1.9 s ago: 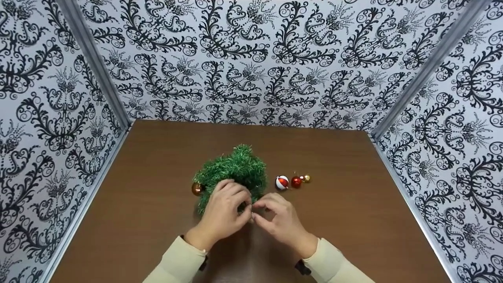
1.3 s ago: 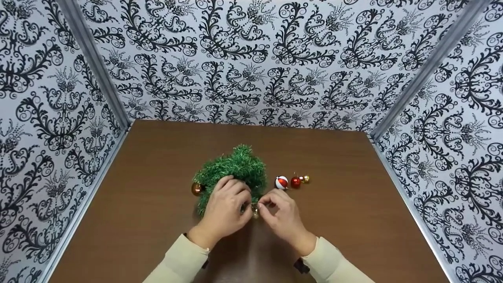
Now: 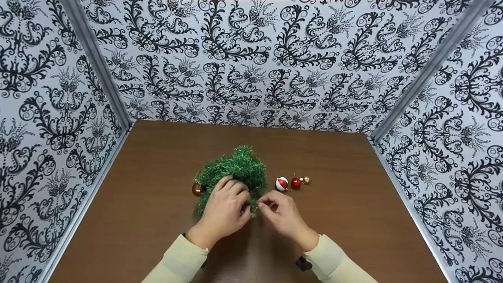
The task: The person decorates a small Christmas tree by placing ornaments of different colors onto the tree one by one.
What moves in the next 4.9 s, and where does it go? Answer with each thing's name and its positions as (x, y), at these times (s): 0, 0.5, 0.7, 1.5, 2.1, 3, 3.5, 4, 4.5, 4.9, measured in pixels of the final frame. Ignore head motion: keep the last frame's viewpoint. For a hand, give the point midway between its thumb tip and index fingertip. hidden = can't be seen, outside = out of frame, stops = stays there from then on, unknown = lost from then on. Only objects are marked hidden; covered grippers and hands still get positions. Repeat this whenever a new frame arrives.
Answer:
left hand: (248, 206) (244, 192) (242, 188) (246, 188) (244, 187) (234, 187) (233, 188) (229, 188) (224, 187) (222, 186)
right hand: (260, 207) (266, 206) (270, 207) (286, 187) (281, 185) stops

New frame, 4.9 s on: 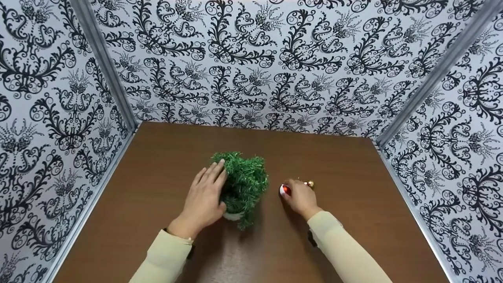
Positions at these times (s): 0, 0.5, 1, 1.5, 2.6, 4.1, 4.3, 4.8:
red and white ball ornament: (284, 190) (285, 189) (282, 188) (275, 192) (265, 201) (267, 210) (262, 212) (249, 227)
left hand: (226, 189) (228, 189) (228, 188) (229, 188) (253, 208) (247, 219) (247, 217) (251, 212)
right hand: (285, 191) (285, 190) (283, 189) (278, 193) (269, 202) (269, 209) (265, 212) (252, 217)

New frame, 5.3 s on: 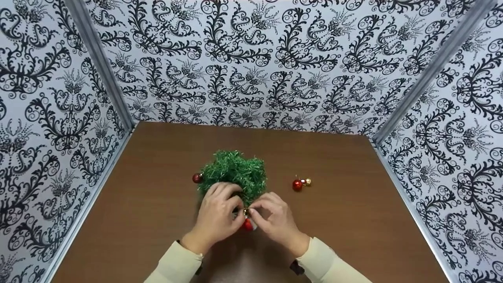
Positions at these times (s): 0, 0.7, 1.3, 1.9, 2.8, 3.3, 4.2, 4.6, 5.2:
left hand: (241, 211) (240, 205) (240, 205) (240, 203) (250, 196) stops
right hand: (251, 211) (253, 206) (253, 208) (254, 207) (258, 207) (274, 201) (298, 187) stops

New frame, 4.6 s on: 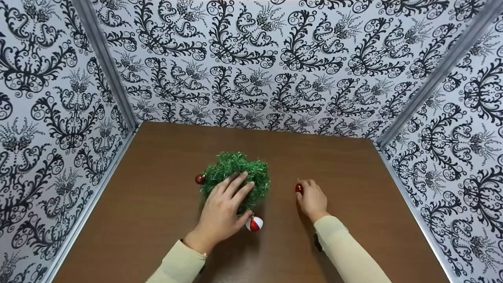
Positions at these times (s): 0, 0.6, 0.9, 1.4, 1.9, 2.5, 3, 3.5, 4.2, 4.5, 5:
left hand: (254, 200) (252, 200) (247, 198) (246, 198) (244, 198) (238, 195) (234, 194) stops

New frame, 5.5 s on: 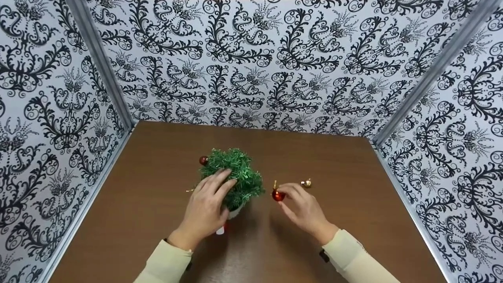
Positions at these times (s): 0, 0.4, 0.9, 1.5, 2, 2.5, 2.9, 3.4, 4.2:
shiny red ball ornament: (278, 195) (272, 200) (269, 203) (264, 207) (262, 209) (258, 211) (252, 211) (251, 212) (251, 207)
left hand: (230, 193) (231, 193) (233, 194) (250, 204) (247, 203) (248, 202) (249, 202) (245, 205) (243, 198)
right hand: (280, 199) (274, 205) (270, 207) (266, 211) (264, 213) (261, 213) (253, 208) (255, 207) (254, 199)

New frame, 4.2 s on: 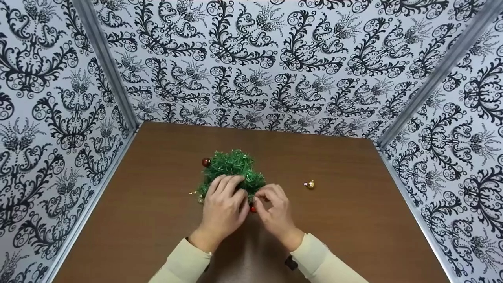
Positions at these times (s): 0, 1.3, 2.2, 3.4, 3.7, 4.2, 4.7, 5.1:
right hand: (256, 200) (254, 207) (262, 208) (289, 200) (299, 197) (313, 188) (311, 184) (311, 185)

